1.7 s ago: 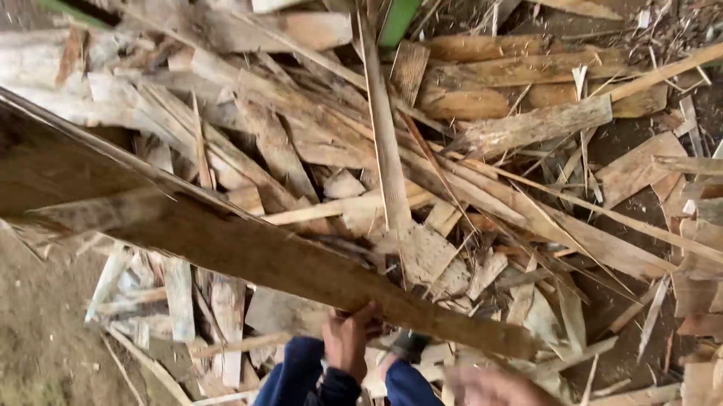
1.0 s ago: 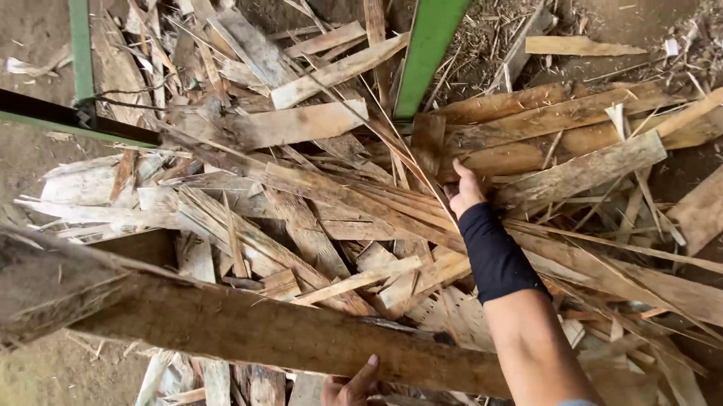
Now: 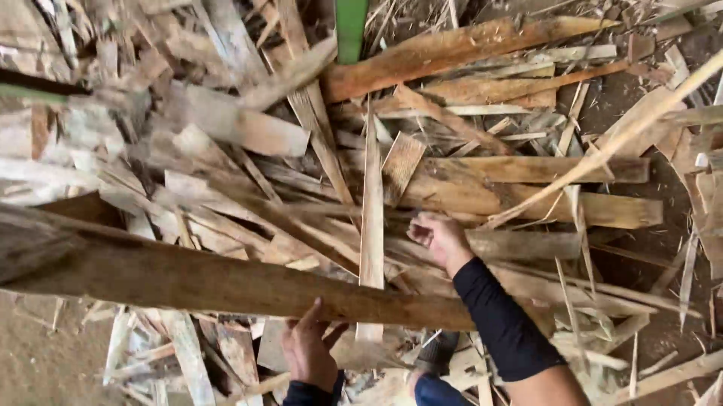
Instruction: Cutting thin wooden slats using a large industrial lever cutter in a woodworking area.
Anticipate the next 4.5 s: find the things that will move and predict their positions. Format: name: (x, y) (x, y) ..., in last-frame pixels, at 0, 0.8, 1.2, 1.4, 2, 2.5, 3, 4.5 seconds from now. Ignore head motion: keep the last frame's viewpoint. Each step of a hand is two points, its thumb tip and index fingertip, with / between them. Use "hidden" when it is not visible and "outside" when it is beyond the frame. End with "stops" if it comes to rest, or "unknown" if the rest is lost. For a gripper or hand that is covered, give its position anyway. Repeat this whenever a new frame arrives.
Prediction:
long wide brown wooden slat: (249, 288) (254, 282) (243, 291) (258, 293) outside outside outside outside
long mottled yellowish wooden slat: (474, 197) (455, 202) (463, 219) (489, 245) (522, 281) (675, 402) outside outside
left hand: (315, 304)/(310, 305) (312, 297)/(310, 302) (302, 302)/(302, 305) (312, 306)/(318, 309) outside outside outside outside
right hand: (428, 216)/(426, 212) (434, 217)/(455, 182) (454, 222)/(476, 193) (467, 251)/(489, 238) outside unknown

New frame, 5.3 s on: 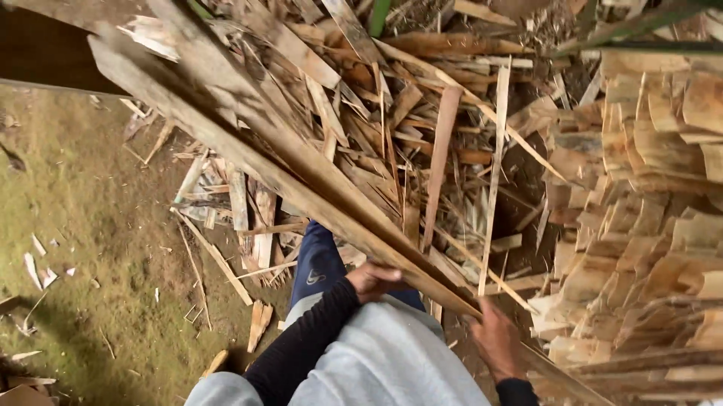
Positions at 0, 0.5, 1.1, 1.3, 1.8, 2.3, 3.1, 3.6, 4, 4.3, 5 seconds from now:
long wide brown wooden slat: (333, 220) (283, 127) hidden hidden hidden hidden hidden hidden hidden hidden hidden
long mottled yellowish wooden slat: (328, 186) (289, 119) hidden hidden hidden hidden hidden hidden hidden hidden hidden
short pale wooden slat: hidden hidden hidden hidden hidden hidden hidden (396, 152) (384, 118) (311, 148) hidden
left hand: (398, 274)/(410, 266) (517, 266)/(537, 232) (344, 256)/(328, 241) (319, 264)/(301, 251) (316, 238)/(293, 214) (317, 267)/(296, 243) (318, 252)/(296, 228) (321, 251)/(299, 227) (321, 251)/(301, 227) (319, 244)/(300, 221) (318, 256)/(298, 234)
right hand: (465, 316)/(474, 300) (585, 291)/(593, 272) outside (435, 92)/(444, 78) (363, 177)/(377, 168) (357, 132)/(361, 120) (339, 175)/(343, 160) (349, 191)/(349, 187) (400, 176)/(403, 171) (349, 184)/(352, 180) (332, 177)/(335, 176)

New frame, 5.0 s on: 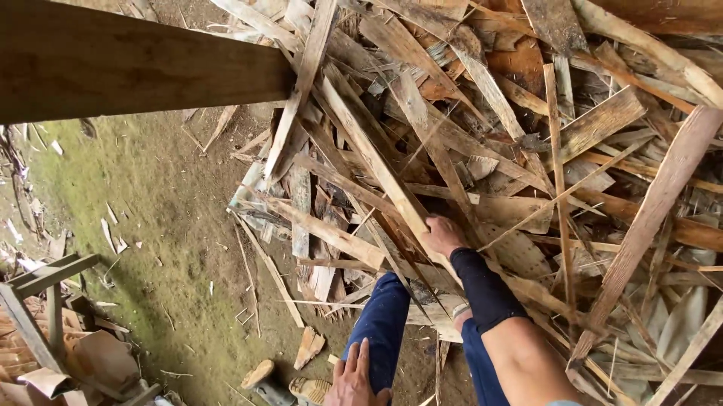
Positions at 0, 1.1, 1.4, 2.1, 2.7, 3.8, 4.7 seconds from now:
broad pale tapered wooden slat: (384, 175) (507, 252) (687, 337) outside outside outside hidden
long grey-brown wooden slat: hidden (318, 154) (228, 261) outside outside outside hidden
left hand: (386, 398)/(361, 340) (489, 375)/(490, 350) (425, 382)/(419, 380) outside outside/(335, 401) outside unknown
right hand: (426, 232)/(431, 229) (566, 399)/outside outside outside outside outside unknown

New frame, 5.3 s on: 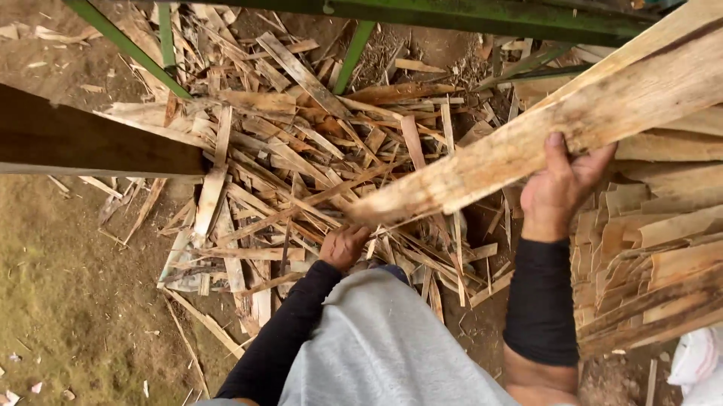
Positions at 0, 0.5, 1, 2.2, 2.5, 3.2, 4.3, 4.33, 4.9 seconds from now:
short wooden slat with white and dark blotches: (303, 74) (303, 74) (303, 74) (291, 103) (306, 101) (294, 112) (392, 133) (401, 133) (441, 103)
left hand: (362, 239)/(368, 230) (272, 270)/(258, 253) (383, 250)/(371, 232) (346, 219)/(342, 213) (345, 221)/(346, 216) (355, 197)/(344, 191) (311, 278)/(304, 274) (309, 275)/(302, 272) (286, 305)/(286, 294)

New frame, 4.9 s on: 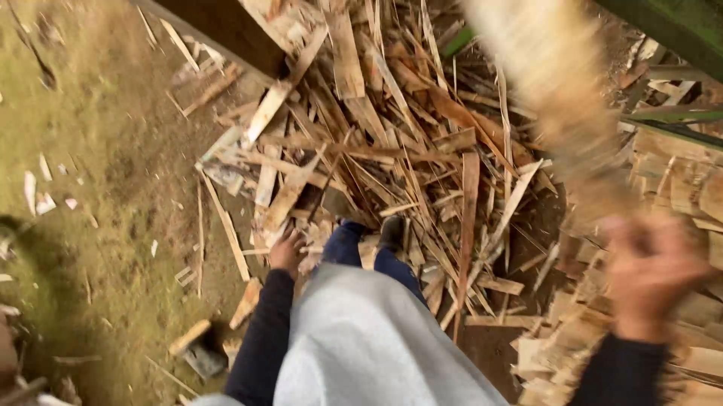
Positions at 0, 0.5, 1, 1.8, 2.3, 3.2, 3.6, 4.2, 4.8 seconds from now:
short wooden slat with white and dark blotches: (559, 101) hidden hidden hidden hidden outside stops
left hand: (299, 236)/(302, 227) (298, 278)/(299, 272) (239, 292)/(242, 294) (150, 254)/(161, 257) (58, 123)/(68, 134) outside outside outside outside
right hand: (597, 222)/(612, 227) (568, 92)/(572, 113) (290, 172)/(294, 153) unknown

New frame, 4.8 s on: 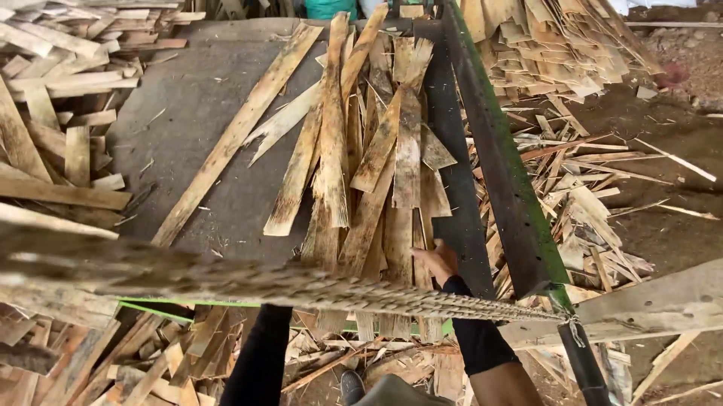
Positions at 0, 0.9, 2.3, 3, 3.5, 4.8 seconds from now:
short wooden slat with white and dark blotches: (408, 147) (408, 147) (401, 289) (394, 241) (389, 245) (462, 214)
bunch of thin wooden slats: (361, 180) (286, 196) (311, 195) stops
green cutter lever with steel blade and black handle: (497, 158) (497, 158) (518, 197) (535, 189) (505, 204) (501, 210)
left hand: (268, 230)/(248, 221) (226, 343)/(208, 336) (343, 323)/(343, 317) (339, 234)/(332, 221) (335, 258)/(334, 252) (455, 274)/(455, 239)
right hand: (413, 248)/(438, 240) (341, 276)/(364, 249) (590, 351)/(563, 333) (585, 347)/(597, 331) (535, 362)/(553, 353) (534, 365)/(546, 342)

